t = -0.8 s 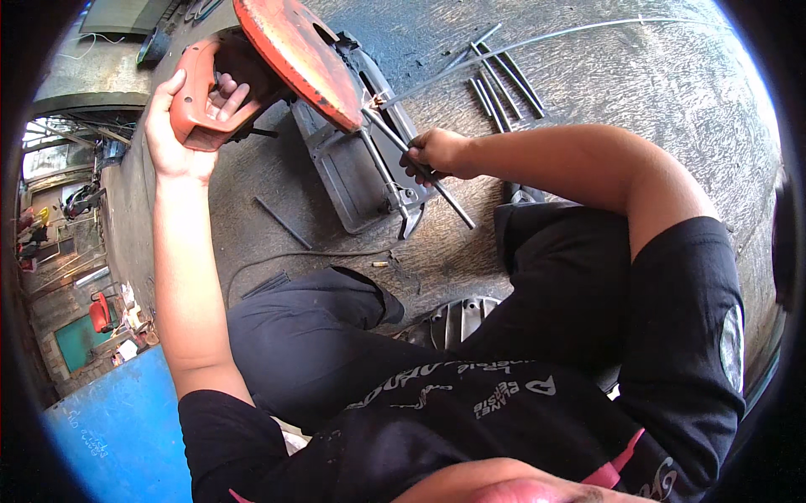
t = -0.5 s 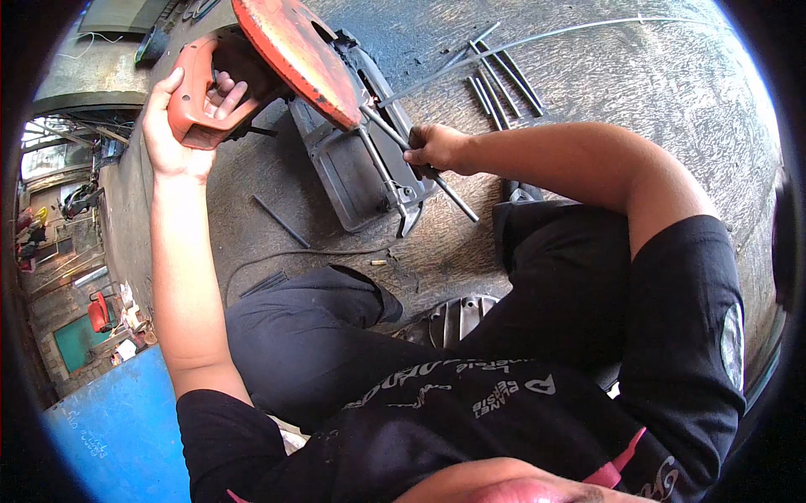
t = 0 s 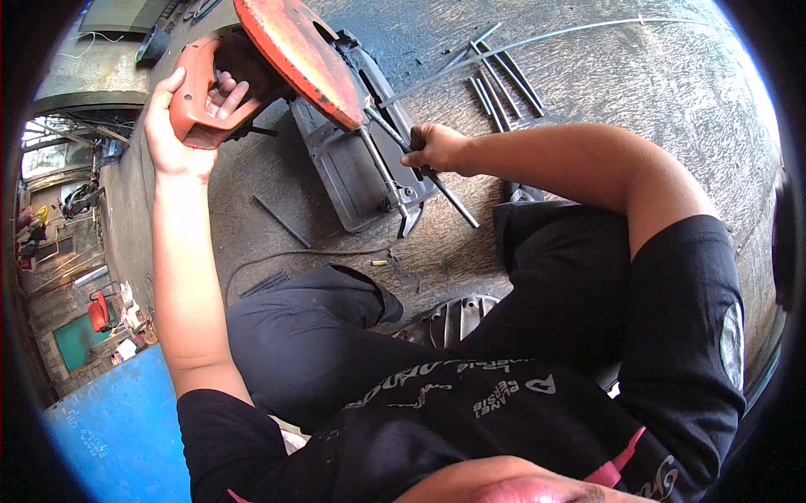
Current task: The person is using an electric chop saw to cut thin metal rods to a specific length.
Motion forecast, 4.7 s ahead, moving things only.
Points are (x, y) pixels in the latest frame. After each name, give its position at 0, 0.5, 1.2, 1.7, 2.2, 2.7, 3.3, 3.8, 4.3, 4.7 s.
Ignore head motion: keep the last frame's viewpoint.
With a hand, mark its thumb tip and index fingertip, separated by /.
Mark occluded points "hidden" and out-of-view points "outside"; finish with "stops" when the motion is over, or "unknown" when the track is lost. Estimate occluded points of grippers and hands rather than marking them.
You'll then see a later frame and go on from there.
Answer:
short metal rod: (422, 166) (421, 165) (427, 156) (431, 152) (427, 153) (433, 150) (424, 162) stops
right hand: (403, 163)/(411, 157) (405, 150)/(405, 165) (412, 147)/(411, 148) (411, 140)/(413, 140) (413, 139)/(405, 150) (409, 134)/(413, 140) (403, 140)/(406, 152) (402, 148)/(412, 153) (406, 142)/(403, 160) (399, 151)/(412, 153)

